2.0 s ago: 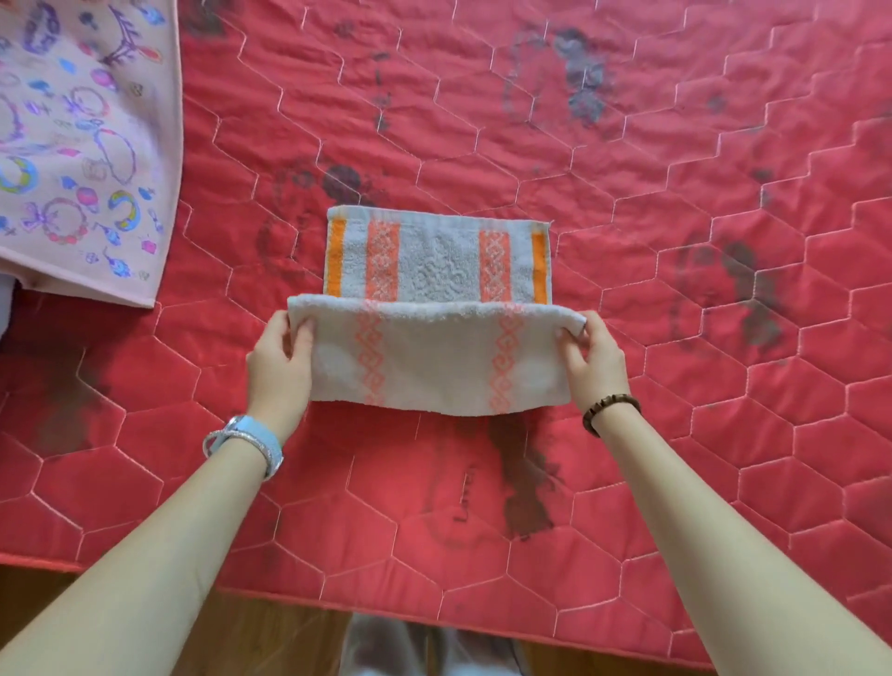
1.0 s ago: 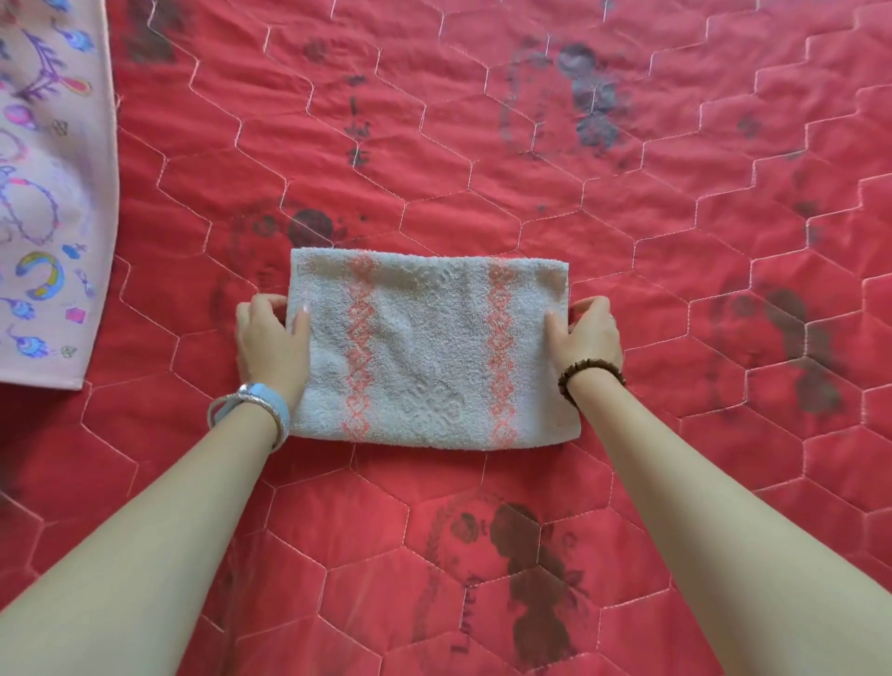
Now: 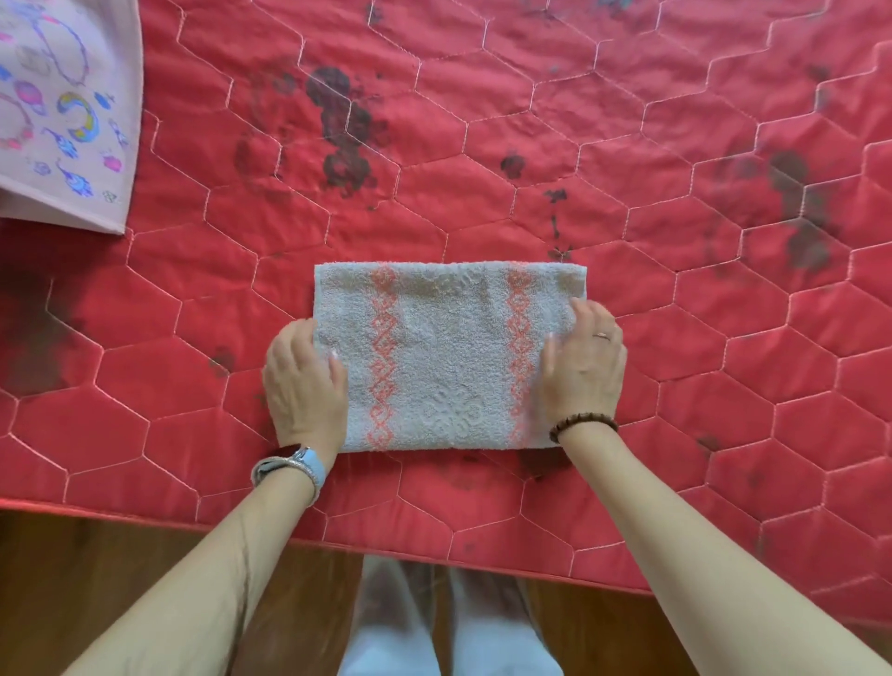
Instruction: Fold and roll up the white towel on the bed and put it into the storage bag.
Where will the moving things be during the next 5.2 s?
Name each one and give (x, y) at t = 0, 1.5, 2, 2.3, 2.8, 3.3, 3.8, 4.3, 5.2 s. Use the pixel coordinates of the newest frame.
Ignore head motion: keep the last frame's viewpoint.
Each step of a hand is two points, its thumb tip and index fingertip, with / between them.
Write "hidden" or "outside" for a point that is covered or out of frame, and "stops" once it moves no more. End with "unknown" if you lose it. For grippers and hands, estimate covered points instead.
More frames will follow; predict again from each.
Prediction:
white towel with orange patterned stripes: (449, 355) (450, 357) (451, 357) (448, 355) (447, 362) (417, 329) (432, 329) (445, 324) (448, 304)
left hand: (328, 354)/(308, 324) (386, 382)/(363, 331) (333, 361)/(302, 331) (335, 296)/(300, 274) (330, 297)/(318, 304) (316, 372)/(311, 379) (346, 339)/(333, 367) (327, 402)/(349, 363) (358, 391)/(358, 385)
right hand: (554, 338)/(577, 303) (501, 379)/(528, 330) (485, 387)/(499, 345) (519, 392)/(574, 376) (563, 395)/(588, 385) (522, 261)/(549, 215) (503, 353)/(513, 350) (544, 395)/(538, 386) (532, 402)/(534, 400)

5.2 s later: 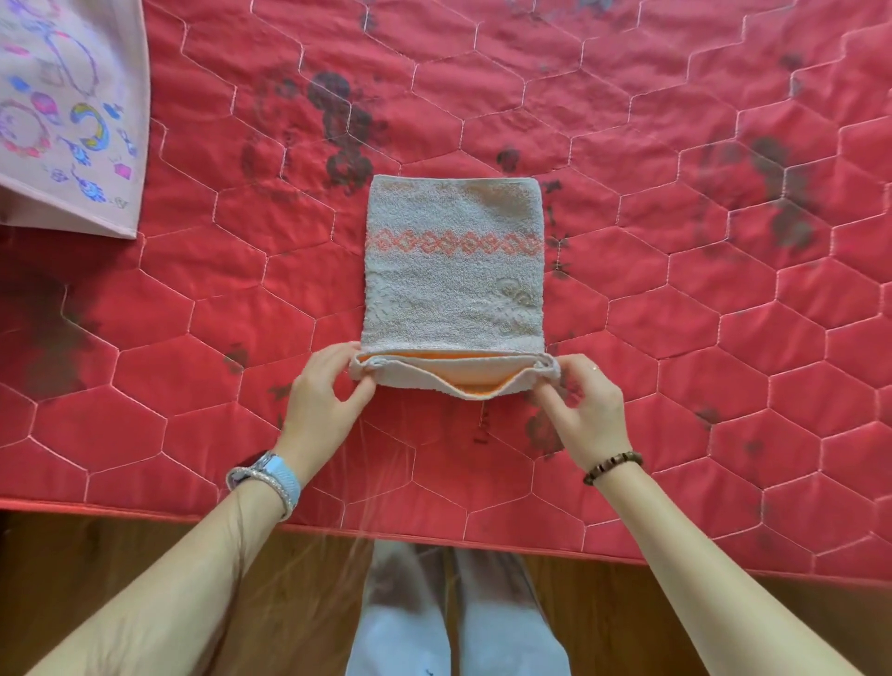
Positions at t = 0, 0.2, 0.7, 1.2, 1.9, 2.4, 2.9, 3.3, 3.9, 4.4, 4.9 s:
white towel with orange patterned stripes: (454, 290) (455, 287) (455, 286) (455, 285) (455, 283) (455, 283) (455, 295) (454, 298) (455, 296) (455, 326) (453, 325)
left hand: (372, 376)/(371, 371) (379, 355)/(370, 370) (385, 365)/(392, 328) (441, 373)/(435, 352) (388, 346)/(389, 335) (365, 387)/(400, 351) (388, 337)/(382, 322) (380, 333)/(368, 320) (364, 381)/(396, 329) (390, 339)/(383, 332) (388, 367)/(403, 323)
right hand: (540, 380)/(541, 378) (534, 358)/(541, 368) (526, 360)/(533, 333) (524, 349)/(524, 344) (531, 354)/(523, 350) (539, 384)/(518, 355) (534, 341)/(539, 327) (531, 335)/(541, 320) (550, 373)/(523, 333) (543, 334)/(556, 317) (526, 359)/(522, 322)

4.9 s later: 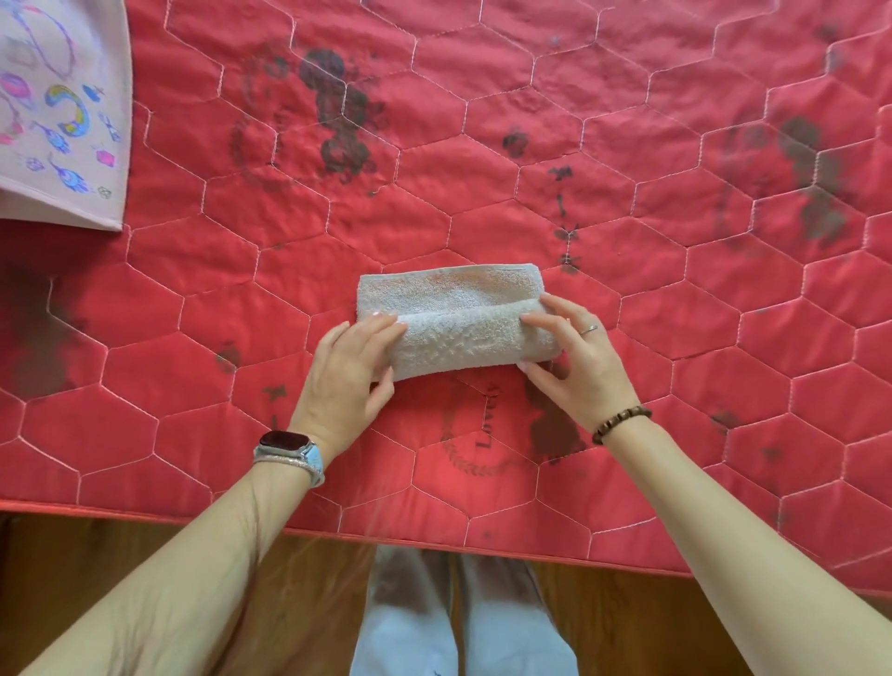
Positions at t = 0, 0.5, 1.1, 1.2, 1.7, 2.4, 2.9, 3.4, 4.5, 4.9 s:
white towel with orange patterned stripes: (454, 323) (454, 317) (450, 302) (449, 305) (454, 304) hidden hidden hidden hidden hidden
left hand: (385, 368)/(401, 321) (388, 344)/(388, 306) (377, 282)/(373, 292) (375, 289)/(366, 299) (339, 275)/(329, 271) unknown
right hand: (531, 359)/(528, 321) (527, 331)/(525, 290) (518, 279)/(524, 287) (515, 287)/(522, 288) (563, 286)/(563, 278) unknown

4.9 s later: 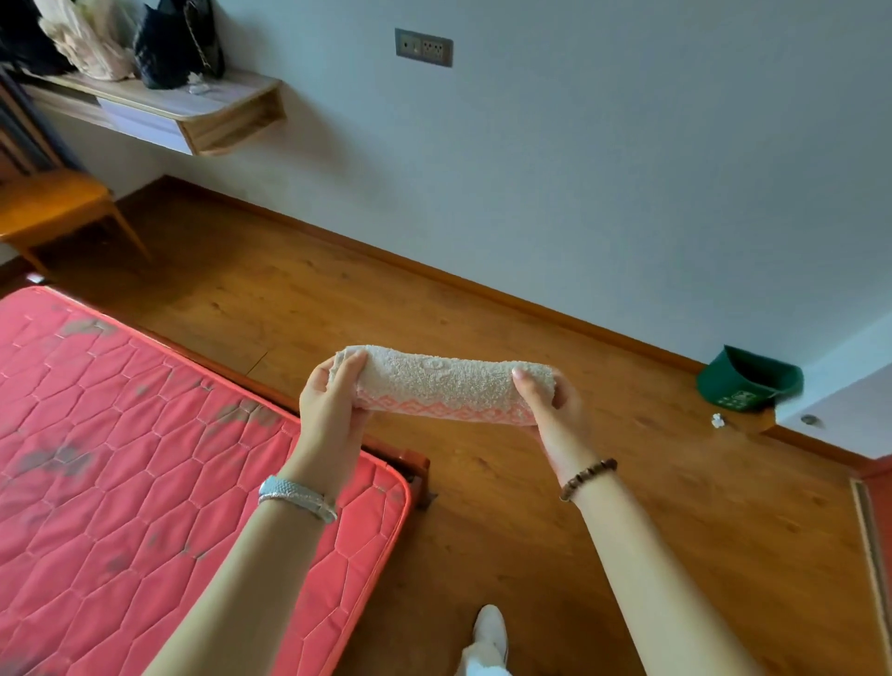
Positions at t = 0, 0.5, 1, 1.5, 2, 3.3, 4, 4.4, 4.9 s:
white towel with orange patterned stripes: (443, 387) (456, 297) (416, 211) (344, 171) (293, 129) (58, 94) outside outside outside
left hand: (363, 354)/(362, 356) (391, 276)/(383, 290) (355, 215)/(353, 216) (288, 179)/(284, 180) (246, 134)/(238, 149) (4, 98)/outside outside outside outside
right hand: (515, 366)/(516, 387) (513, 267)/(510, 280) (458, 173)/(456, 190) (375, 133)/(374, 145) (316, 94)/(313, 106) (69, 56)/(79, 83) outside outside outside

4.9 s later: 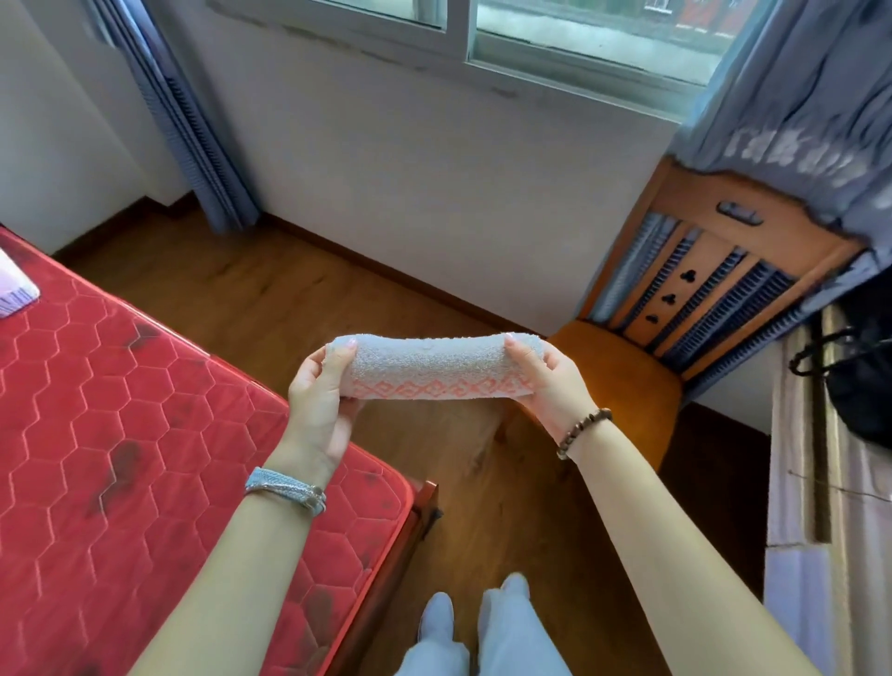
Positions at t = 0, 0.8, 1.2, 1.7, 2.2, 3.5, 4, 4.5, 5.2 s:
white towel with orange patterned stripes: (436, 367) (439, 228) (369, 205) (251, 160) (166, 145) outside outside outside outside
left hand: (355, 346)/(348, 343) (380, 235)/(369, 242) (311, 216)/(303, 225) (190, 173)/(187, 176) (105, 160)/(109, 179) outside outside outside outside
right hand: (501, 339)/(498, 343) (481, 182)/(472, 198) (402, 158)/(397, 175) (275, 119)/(279, 136) (177, 88)/(188, 115) outside outside outside outside

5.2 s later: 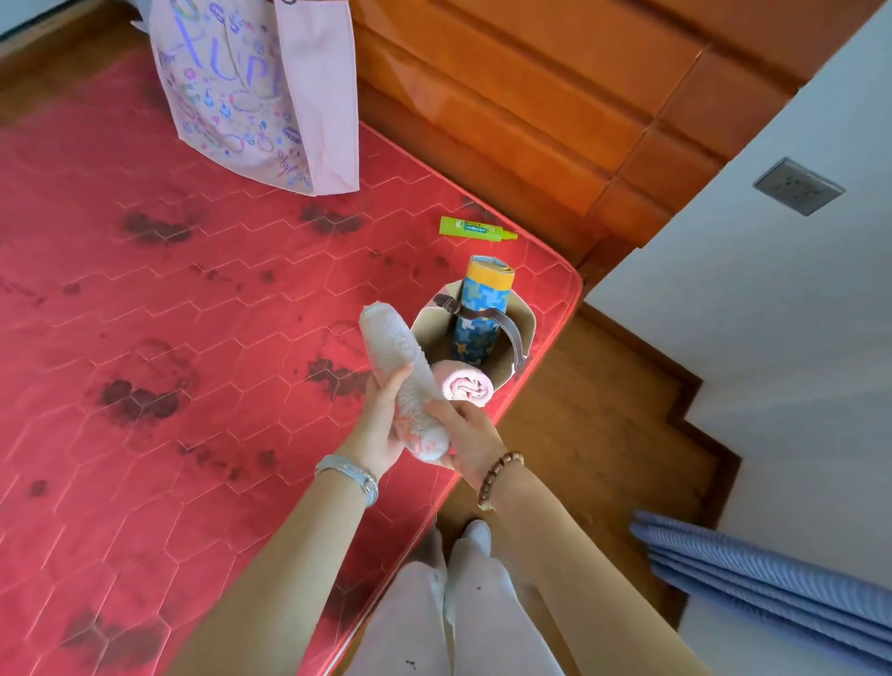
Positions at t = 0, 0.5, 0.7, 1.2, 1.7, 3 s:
white towel with orange patterned stripes: (403, 381) (409, 385) (415, 374) (428, 356) stops
left hand: (419, 363)/(409, 359) (428, 376)/(426, 378) (434, 367)/(427, 368) (441, 352)/(434, 349) (429, 355)/(422, 338) (428, 362)/(427, 347)
right hand: (416, 403)/(426, 414) (421, 396)/(424, 393) (445, 382)/(444, 375) (472, 386)/(472, 372) (439, 398)/(465, 368) (438, 409)/(462, 384)

